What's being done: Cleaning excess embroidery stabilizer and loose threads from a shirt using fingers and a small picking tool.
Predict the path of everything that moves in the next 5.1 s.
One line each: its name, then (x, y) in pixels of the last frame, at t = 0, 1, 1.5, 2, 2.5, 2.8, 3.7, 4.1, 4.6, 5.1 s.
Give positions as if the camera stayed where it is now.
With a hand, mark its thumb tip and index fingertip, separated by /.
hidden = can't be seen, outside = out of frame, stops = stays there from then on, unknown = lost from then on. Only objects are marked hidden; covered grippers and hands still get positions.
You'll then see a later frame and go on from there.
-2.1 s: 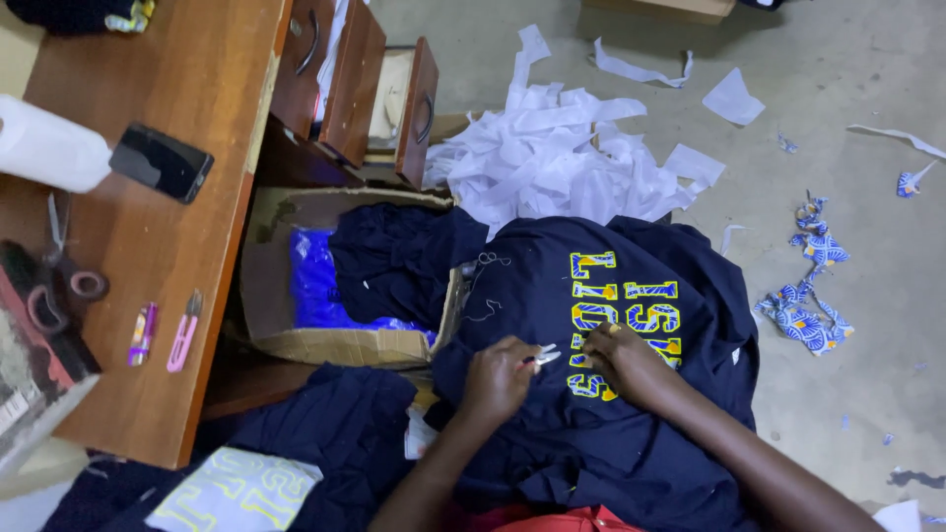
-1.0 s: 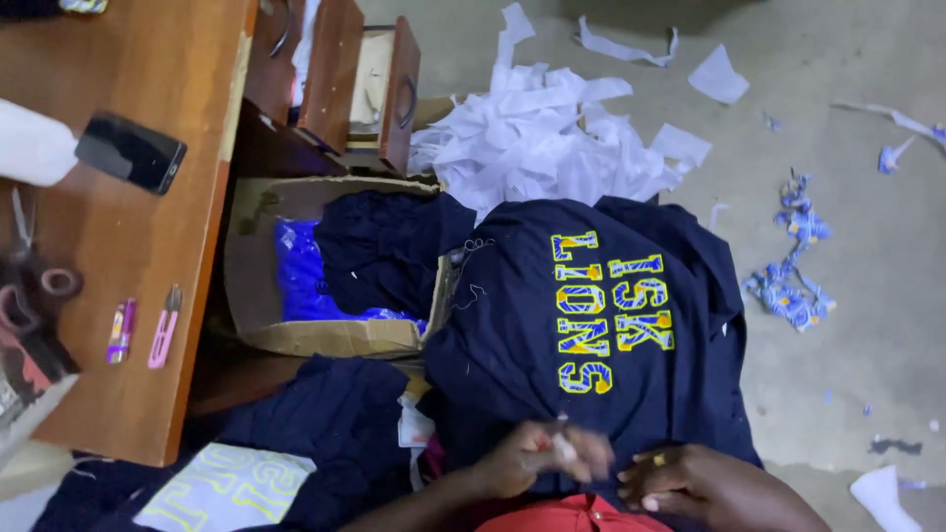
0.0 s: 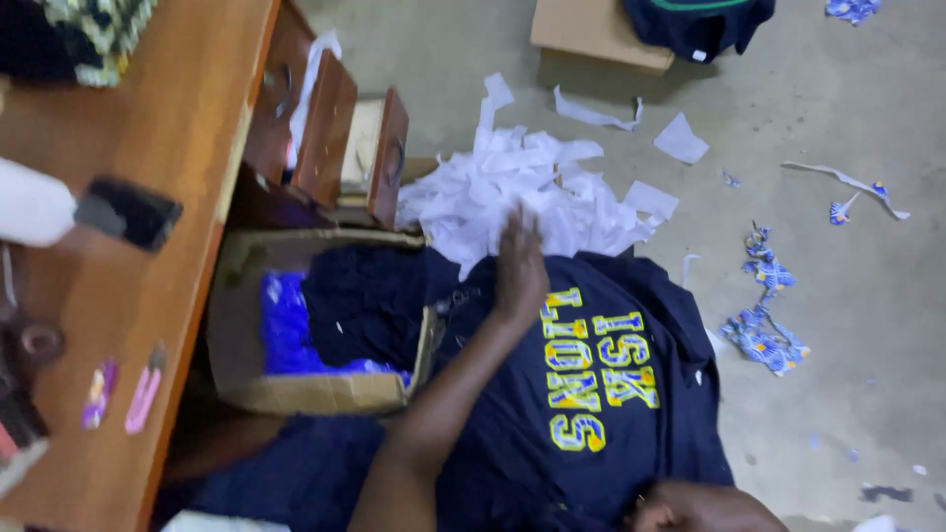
small red-handled thread snips: hidden hidden (538, 322) (452, 293) hidden hidden hidden (349, 320) (497, 406) (369, 355)
navy ISK LIONS shirt: (406, 296) (406, 296) (406, 296) (406, 296) (389, 303) (274, 278) (405, 317) (356, 313) (556, 390) (548, 341)
left hand: (542, 255)/(545, 226) (546, 335)/(552, 321) (529, 332)/(544, 311) (449, 314)/(451, 300) (416, 323)/(420, 324) (209, 300)/(216, 280) (403, 343)/(395, 331) (363, 307)/(362, 300) (496, 404)/(508, 361) (401, 343)/(396, 334)
right hand: (612, 517)/(636, 529) (612, 384)/(612, 350) (613, 381)/(616, 346) (621, 383)/(618, 356) (619, 364)/(620, 338) (580, 350)/(585, 331) (558, 387)/(550, 381) (540, 395)/(526, 391) (643, 393)/(624, 360) (678, 310)/(677, 289)

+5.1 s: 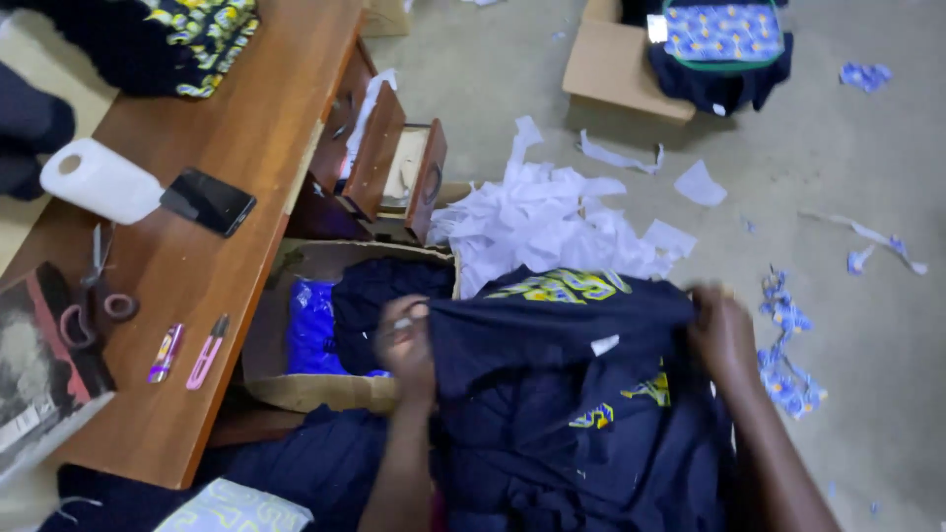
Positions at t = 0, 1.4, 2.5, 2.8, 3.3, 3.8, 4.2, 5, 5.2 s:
small red-handled thread snips: (404, 325) hidden (616, 405) (612, 406) (612, 401) (621, 409) (614, 405) (593, 403) (605, 409)
navy ISK LIONS shirt: (565, 332) (599, 404) stops
left hand: (433, 319)/(430, 309) (578, 353)/(583, 327) (609, 414)/(615, 388) (607, 413)/(615, 392) (606, 413)/(617, 389) (596, 409)/(624, 401) (605, 413)/(615, 389) (603, 415)/(605, 383) (600, 413)/(604, 389)
right hand: (685, 322)/(685, 303) (660, 415)/(646, 390) (652, 458)/(678, 407) (649, 470)/(675, 417) (651, 463)/(678, 414) (653, 468)/(679, 418) (657, 474)/(674, 427) (658, 462)/(675, 421) (653, 469)/(675, 424)

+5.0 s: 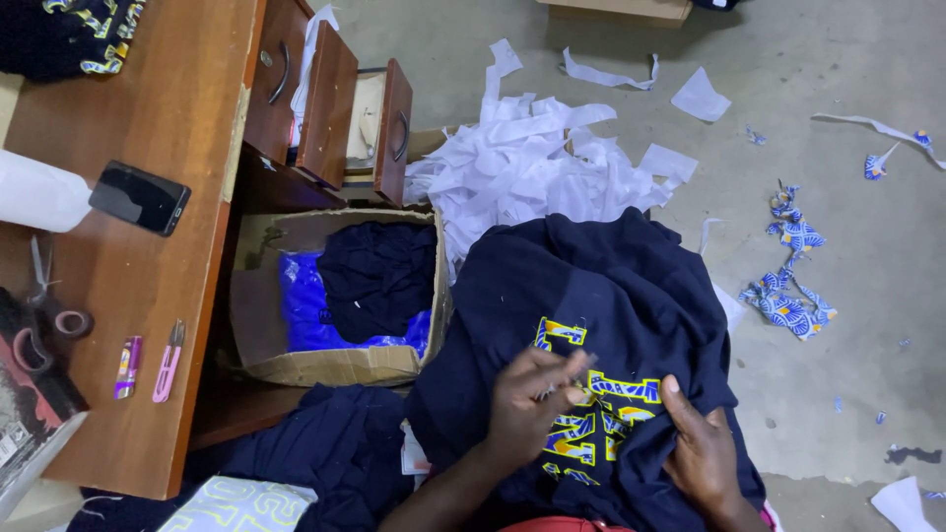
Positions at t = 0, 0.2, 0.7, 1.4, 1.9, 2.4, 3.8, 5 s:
small red-handled thread snips: (573, 384) (586, 392) (598, 388) (582, 385) (584, 393) (582, 385) (576, 388) (572, 392)
left hand: (586, 395)/(585, 362) (582, 395)/(583, 371) (587, 395)/(598, 377) (575, 390)/(581, 365) (577, 398)/(574, 369) (590, 402)/(572, 367) (578, 401)/(576, 375) (565, 401)/(573, 373)
right hand: (655, 422)/(671, 380) (651, 428)/(672, 382) (656, 427)/(666, 393) (672, 364)/(619, 365) (677, 370)/(602, 368) (670, 392)/(600, 384) (677, 390)/(622, 389) (687, 355)/(618, 355)

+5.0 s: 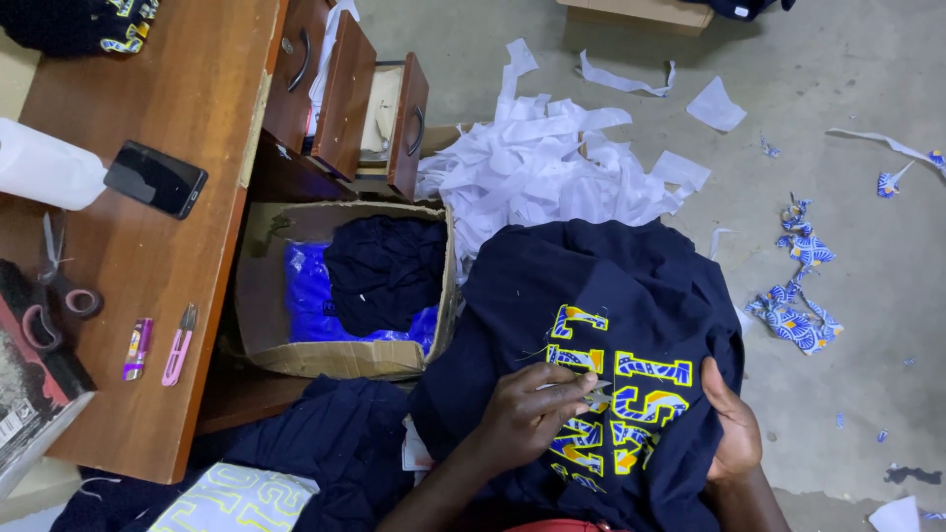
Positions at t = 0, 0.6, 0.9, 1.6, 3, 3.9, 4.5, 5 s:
small red-handled thread snips: (591, 393) (605, 393) (586, 378) (597, 375) (670, 420) (659, 420) (653, 418) (627, 460)
navy ISK LIONS shirt: (594, 372) (595, 372) (597, 372) (594, 373) (604, 380) (611, 384) (607, 384) (610, 376)
left hand: (583, 402)/(594, 374) (593, 404)/(605, 385) (583, 397)/(590, 373) (587, 387)/(594, 360) (654, 430)/(672, 408) (654, 429)/(653, 395) (647, 424)/(655, 399) (661, 464)/(680, 435)
right hand: (708, 362)/(636, 359) (702, 364)/(628, 365) (704, 367)/(635, 360) (698, 388)/(660, 370) (684, 423)/(691, 391) (697, 408)/(706, 372) (693, 404)/(711, 363) (680, 402)/(663, 371)

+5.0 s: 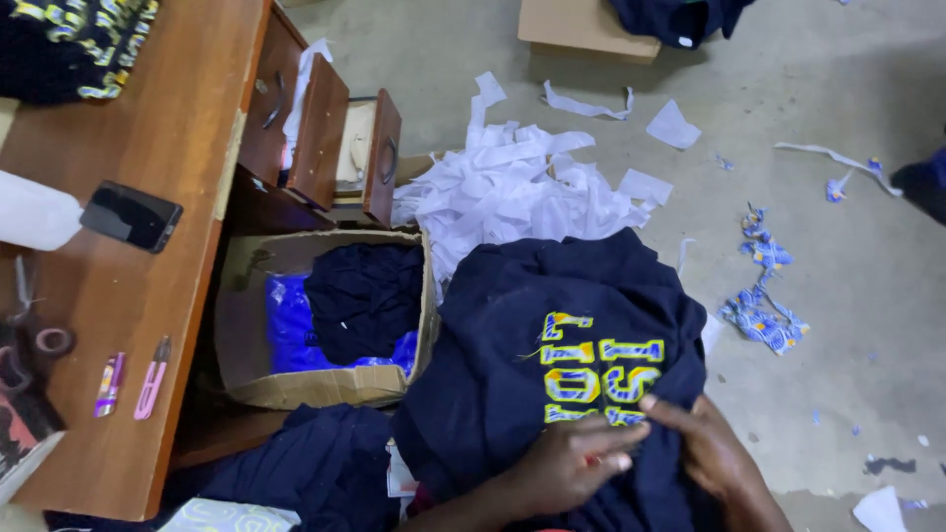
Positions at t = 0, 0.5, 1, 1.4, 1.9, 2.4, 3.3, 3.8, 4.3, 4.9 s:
small red-handled thread snips: (594, 460) (558, 439) (577, 396) (586, 399) (588, 406) (581, 382) (588, 391) (587, 401) (578, 395) (589, 392)
left hand: (625, 461)/(642, 432) (582, 452)/(628, 441) (586, 413)/(578, 356) (573, 407)/(585, 380) (599, 416)/(598, 382) (572, 392)/(575, 364) (582, 403)/(585, 373) (579, 409)/(585, 380) (575, 405)/(576, 377) (576, 399)/(585, 378)
right hand: (641, 400)/(627, 374) (655, 385)/(631, 370) (660, 378)/(640, 364) (669, 373)/(640, 363) (667, 379)/(644, 369) (668, 389)/(649, 374) (675, 385)/(658, 373) (671, 382)/(653, 371) (668, 381)/(638, 369) (668, 385)/(639, 374)

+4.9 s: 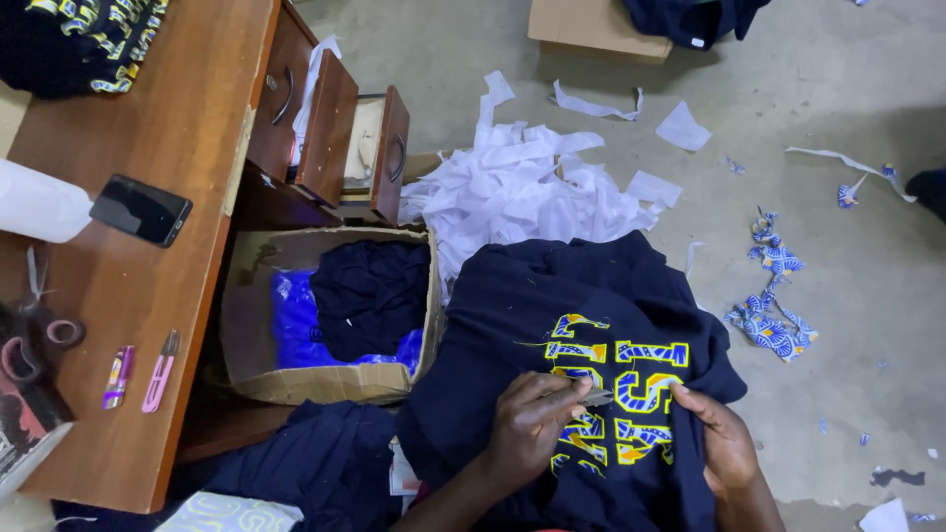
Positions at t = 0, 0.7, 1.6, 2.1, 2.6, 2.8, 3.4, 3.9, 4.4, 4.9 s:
small red-handled thread snips: (593, 396) (595, 399) (629, 482) (624, 484) (593, 293) (610, 325) (671, 435) (669, 450) (624, 487) (566, 397)
left hand: (579, 403)/(589, 382) (581, 407)/(594, 382) (628, 480)/(653, 442) (587, 472)/(618, 453) (585, 307)/(592, 277) (665, 454)/(686, 459) (654, 452)/(666, 409) (659, 468)/(663, 421) (637, 495)/(665, 464) (578, 403)/(585, 409)
right hand: (673, 390)/(643, 378) (673, 396)/(647, 379) (700, 434)/(682, 415) (709, 412)/(687, 401) (714, 414)/(696, 411) (727, 388)/(701, 395) (707, 401)/(699, 385) (703, 412)/(707, 389) (687, 398)/(634, 408) (640, 381)/(621, 373)

